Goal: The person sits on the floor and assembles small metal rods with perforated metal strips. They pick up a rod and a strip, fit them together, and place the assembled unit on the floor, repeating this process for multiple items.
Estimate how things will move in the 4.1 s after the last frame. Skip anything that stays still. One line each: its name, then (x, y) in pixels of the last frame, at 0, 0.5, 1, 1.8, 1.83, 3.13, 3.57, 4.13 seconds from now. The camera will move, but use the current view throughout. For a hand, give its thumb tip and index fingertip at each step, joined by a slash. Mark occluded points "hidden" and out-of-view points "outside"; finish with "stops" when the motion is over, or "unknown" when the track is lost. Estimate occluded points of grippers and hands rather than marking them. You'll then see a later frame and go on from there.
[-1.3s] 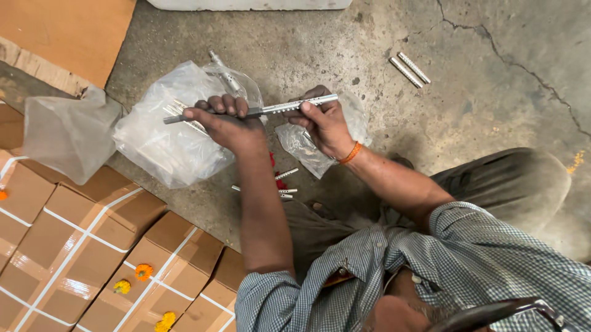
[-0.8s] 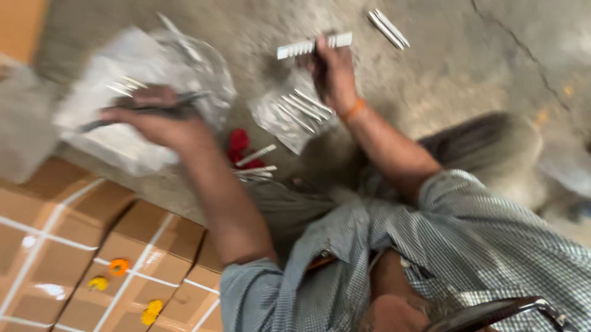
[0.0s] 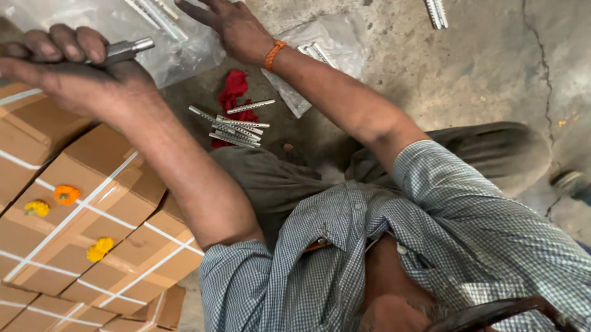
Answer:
dark metal rod: (65, 56) (90, 45) (115, 34) outside outside (41, 72) (67, 60) (116, 39)
perforated silver metal tube: (432, 12) (418, 12) (404, 11) outside outside hidden hidden hidden
perforated silver metal tube: (441, 11) (441, 11) (441, 11) (441, 11) (441, 11) (441, 11) (441, 11) outside

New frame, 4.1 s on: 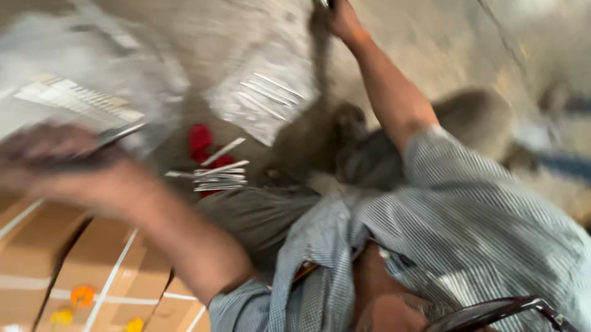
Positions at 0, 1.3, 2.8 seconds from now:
dark metal rod: (74, 152) (75, 112) (293, 23)
perforated silver metal tube: (330, 4) (199, 105) (293, 24)
left hand: (17, 159)/(38, 153) (5, 115)/(55, 97) (120, 51)/(84, 79)
right hand: outside (222, 101)/(213, 82) (286, 28)/(292, 19)

